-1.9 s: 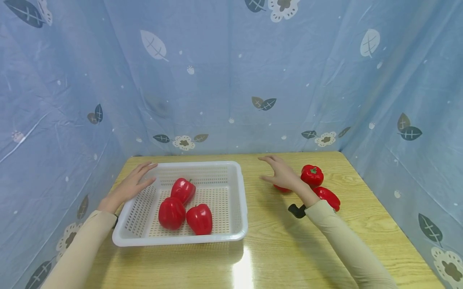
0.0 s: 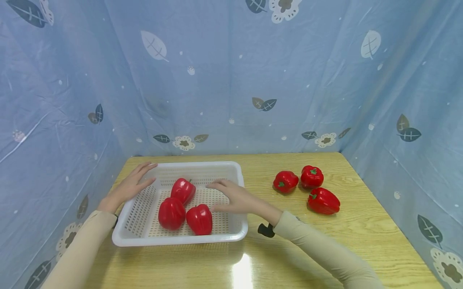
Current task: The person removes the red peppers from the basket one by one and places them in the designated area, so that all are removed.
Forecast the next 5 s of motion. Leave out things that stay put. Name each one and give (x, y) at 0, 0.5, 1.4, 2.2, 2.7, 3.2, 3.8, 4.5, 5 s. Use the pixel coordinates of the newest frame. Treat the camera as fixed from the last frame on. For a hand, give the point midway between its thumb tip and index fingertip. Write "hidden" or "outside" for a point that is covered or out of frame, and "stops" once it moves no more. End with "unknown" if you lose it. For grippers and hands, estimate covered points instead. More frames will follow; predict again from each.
red bell pepper: (200, 219) (200, 219) (199, 220) (201, 221) (201, 217) (207, 203) (228, 188) (252, 184) (264, 189)
right hand: (208, 199) (199, 208) (194, 218) (196, 221) (196, 216) (203, 200) (227, 184) (253, 179) (264, 186)

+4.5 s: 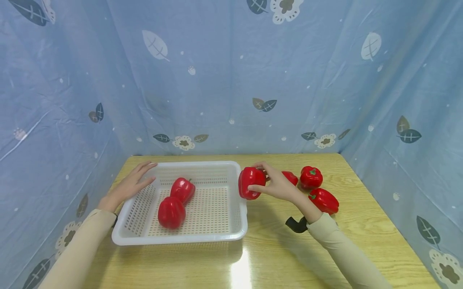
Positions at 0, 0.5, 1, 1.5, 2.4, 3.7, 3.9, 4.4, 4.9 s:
red bell pepper: (252, 183) (263, 189) (272, 197) (282, 204) (293, 205) stops
right hand: (252, 179) (264, 186) (273, 192) (281, 199) (292, 200) (280, 179) (272, 175) (254, 172) (237, 170)

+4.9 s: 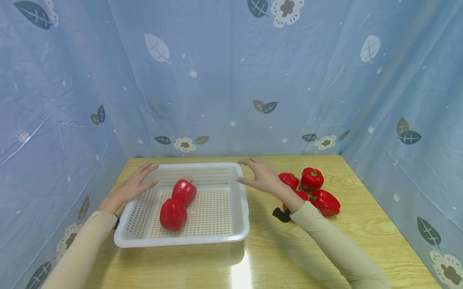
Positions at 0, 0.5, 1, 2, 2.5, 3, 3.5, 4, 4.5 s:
right hand: (238, 171) (222, 171) (207, 172) (187, 185) (183, 191) (179, 196) (181, 195) (184, 190) (189, 187)

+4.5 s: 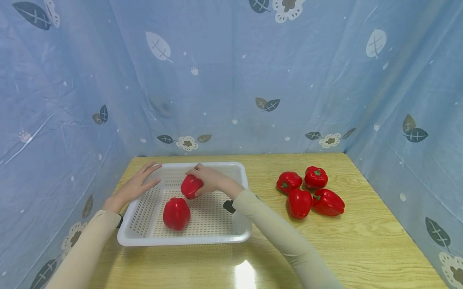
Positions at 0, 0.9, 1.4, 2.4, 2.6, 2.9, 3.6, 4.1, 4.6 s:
red bell pepper: (192, 186) (206, 176) (214, 171) (240, 166) (245, 166) (253, 168) (262, 178) (262, 184) (264, 187)
right hand: (191, 186) (205, 176) (212, 171) (240, 164) (245, 165) (254, 166) (263, 176) (263, 182) (264, 185)

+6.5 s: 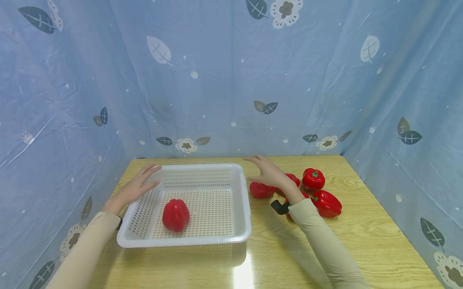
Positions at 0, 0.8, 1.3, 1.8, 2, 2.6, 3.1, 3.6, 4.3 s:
right hand: (245, 170) (216, 174) (202, 181) (189, 189) (184, 193) (172, 207) (172, 212) (173, 213) (170, 210)

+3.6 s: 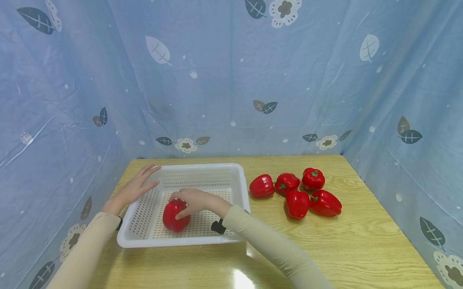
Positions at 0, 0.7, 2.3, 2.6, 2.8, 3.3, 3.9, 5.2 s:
red bell pepper: (176, 216) (169, 214) (164, 214) (164, 214) (164, 213) (167, 209) (174, 205) (202, 189)
right hand: (173, 213) (170, 210) (160, 213) (160, 214) (160, 214) (163, 210) (170, 204) (199, 188)

